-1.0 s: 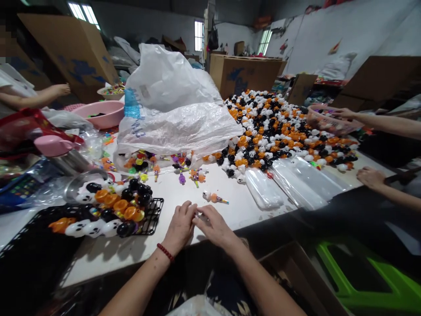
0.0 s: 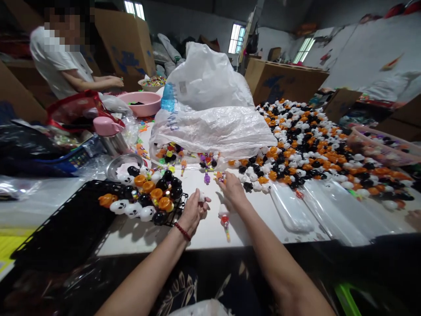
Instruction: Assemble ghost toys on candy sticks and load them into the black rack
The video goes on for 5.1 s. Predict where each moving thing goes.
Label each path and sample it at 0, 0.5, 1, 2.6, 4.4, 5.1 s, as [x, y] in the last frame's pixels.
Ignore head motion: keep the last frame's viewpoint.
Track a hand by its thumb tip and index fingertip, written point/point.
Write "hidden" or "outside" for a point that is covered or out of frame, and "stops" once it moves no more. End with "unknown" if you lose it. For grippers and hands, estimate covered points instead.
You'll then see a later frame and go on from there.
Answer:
white ghost candy stick with orange collar and green tip: [220, 177] [205, 182] [207, 191] [211, 202] [221, 202] [221, 202]
black ghost candy stick with orange collar: hidden hidden hidden hidden [235, 194] [222, 224]
left hand: [201, 189]/[205, 197] [202, 189]/[206, 198] [199, 189]/[206, 198] [201, 190]/[205, 200] [216, 201]/[211, 190] [208, 206]/[213, 216]
right hand: [219, 183]/[221, 175] [217, 183]/[217, 183] [212, 184]/[210, 177] [215, 204]/[216, 205] [231, 195]/[230, 189] [232, 226]/[230, 219]

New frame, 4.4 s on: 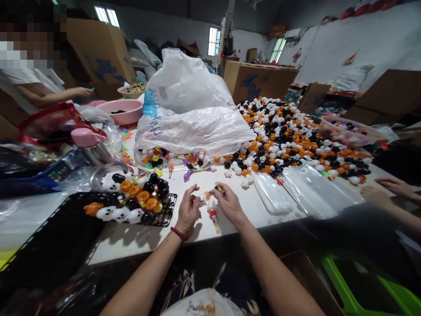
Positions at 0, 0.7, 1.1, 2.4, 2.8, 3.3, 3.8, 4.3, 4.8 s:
black ghost candy stick with orange collar: [219, 189] [207, 217] [207, 218] hidden [205, 207] stops
white ghost on yellow candy stick: hidden hidden hidden hidden [204, 169] [202, 203] [199, 215] [199, 224] [176, 214]
left hand: [200, 197]/[197, 187] [192, 202]/[199, 211] [195, 202]/[204, 209] [199, 202]/[198, 194] [189, 199]/[187, 197] [179, 197]/[191, 201] [187, 199]/[195, 211] [194, 208]/[197, 218] [171, 205]/[177, 198]
right hand: [215, 190]/[214, 185] [214, 216]/[214, 211] [214, 221]/[215, 222] [204, 208]/[199, 194] [210, 172]/[207, 170] [205, 200]/[207, 201] [201, 216]/[204, 216] [202, 232]/[203, 234] [175, 225]/[173, 227]

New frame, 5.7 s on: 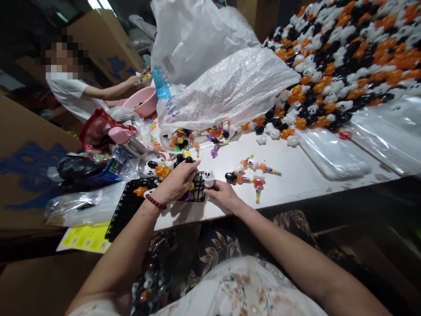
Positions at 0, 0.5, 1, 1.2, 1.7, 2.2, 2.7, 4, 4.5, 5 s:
white ghost candy stick with red collar: [259, 183] [259, 183] [259, 183] [259, 183] [259, 183] [259, 183] [259, 183] [222, 175] [204, 173] hidden
black ghost candy stick with orange collar: [237, 178] [237, 178] [237, 178] [237, 178] [237, 177] [208, 173] [204, 179] hidden hidden hidden
white ghost on yellow candy stick: [209, 180] [201, 190] [193, 197] [194, 195] [195, 194] stops
black grid rack of ghost toys: [178, 183] [172, 189] [171, 190] [170, 186] [168, 186] [174, 185] stops
left hand: [195, 173]/[202, 163] [195, 183]/[201, 169] [195, 184]/[202, 168] [196, 183]/[203, 167] [198, 195]/[205, 179] [201, 195]/[204, 172] [200, 196]/[203, 174] [202, 190]/[204, 176] [200, 188]/[201, 169] [205, 185]/[206, 167]
right hand: [205, 190]/[205, 189] [200, 197]/[203, 196] [203, 198]/[201, 196] [201, 199]/[199, 198] [247, 178]/[245, 178] [203, 186]/[199, 178] [199, 192]/[196, 187] [215, 185]/[217, 181] [203, 182]/[200, 179] unknown

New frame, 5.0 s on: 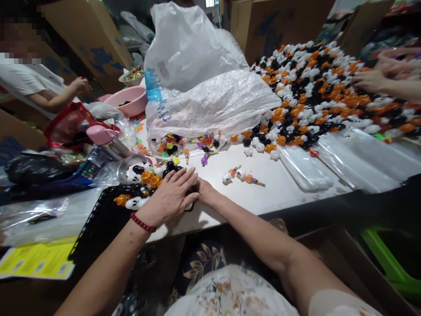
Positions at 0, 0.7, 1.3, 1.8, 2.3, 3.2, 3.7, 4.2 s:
white ghost candy stick with orange collar: [249, 178] [243, 166] [198, 182] [195, 182] [193, 181] hidden hidden hidden
white ghost on yellow candy stick: [188, 202] [188, 202] [188, 202] [188, 202] [188, 202] [213, 207] stops
black grid rack of ghost toys: [162, 192] [164, 192] [167, 188] [167, 187] [164, 191] [189, 202] stops
left hand: [197, 195]/[198, 177] [200, 190]/[203, 180] [197, 191]/[202, 178] [196, 179]/[199, 168] [188, 181]/[192, 167] [145, 190]/[159, 176] [148, 185]/[161, 172] [150, 174]/[163, 165]

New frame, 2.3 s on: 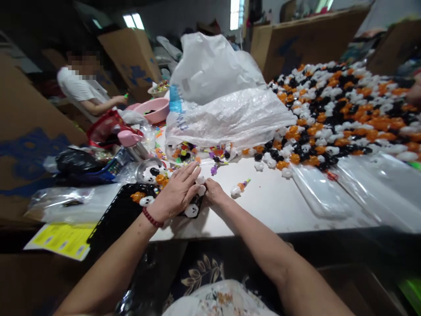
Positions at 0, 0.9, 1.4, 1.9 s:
white ghost on yellow candy stick: [192, 211] [218, 213] [218, 217] [219, 216]
black grid rack of ghost toys: [174, 193] [195, 207] stops
left hand: [197, 187]/[202, 174] [157, 190]/[171, 179] [161, 186]/[173, 175] [164, 176]/[176, 169]
right hand: [205, 190]/[201, 189] [214, 181]/[212, 172] [210, 182]/[210, 173] [199, 171]/[202, 164]

